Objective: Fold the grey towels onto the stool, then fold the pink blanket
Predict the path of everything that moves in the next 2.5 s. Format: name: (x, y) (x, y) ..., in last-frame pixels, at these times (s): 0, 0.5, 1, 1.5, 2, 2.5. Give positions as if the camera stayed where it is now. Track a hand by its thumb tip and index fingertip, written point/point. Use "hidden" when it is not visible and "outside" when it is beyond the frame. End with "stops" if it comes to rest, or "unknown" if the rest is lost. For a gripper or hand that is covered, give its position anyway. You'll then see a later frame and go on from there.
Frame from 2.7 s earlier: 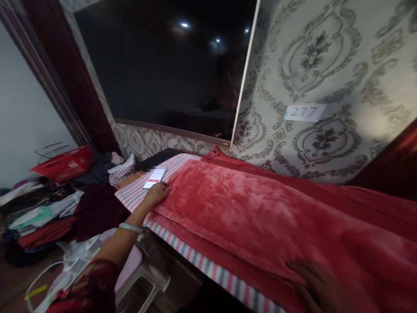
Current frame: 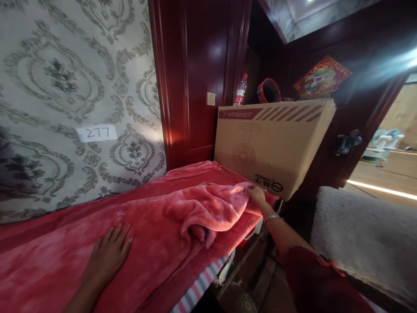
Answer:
pink fleece blanket: (143, 233) (150, 225) (141, 229) (126, 235) (116, 244) (110, 246)
left hand: (126, 241)/(128, 227) (128, 241)/(128, 228) (133, 236)/(131, 232) (161, 250)/(151, 256) (153, 244)/(157, 241) (146, 242)/(153, 244)

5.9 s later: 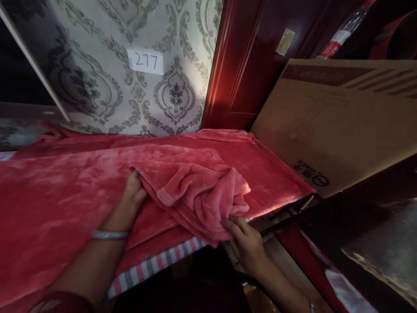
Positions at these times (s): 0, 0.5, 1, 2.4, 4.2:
pink fleece blanket: (127, 191) (126, 194) (130, 193) (156, 175) (129, 194)
left hand: (145, 165)/(150, 159) (147, 159)/(152, 159) (150, 166)/(151, 163) (142, 167)/(138, 149) (173, 198)/(186, 187)
right hand: (231, 230)/(220, 223) (219, 235)/(208, 232) (218, 240)/(207, 229) (274, 189)/(270, 182) (296, 171)/(301, 164)

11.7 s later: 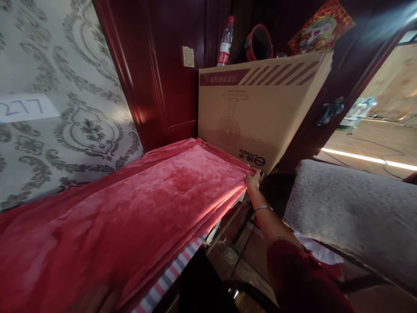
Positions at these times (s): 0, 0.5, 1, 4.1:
right hand: (246, 172)/(249, 168) (227, 185)/(226, 176) (208, 181)/(207, 172) (193, 159)/(192, 152)

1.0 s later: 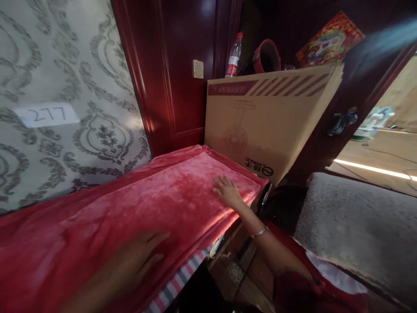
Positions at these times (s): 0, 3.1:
left hand: (165, 244)/(173, 224) (141, 178)/(139, 181)
right hand: (214, 189)/(213, 179) (199, 165)/(199, 159)

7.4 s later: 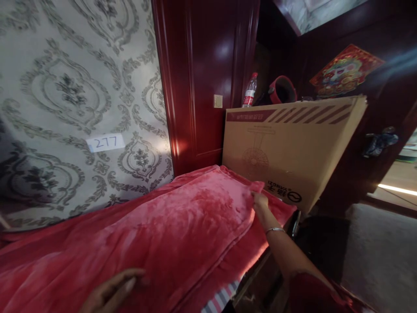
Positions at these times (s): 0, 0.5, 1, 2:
pink fleece blanket: (149, 244) (151, 242) (151, 253) (193, 221)
left hand: (135, 272)/(140, 265) (152, 211)/(158, 213) (152, 210)/(146, 200) (193, 169)/(193, 170)

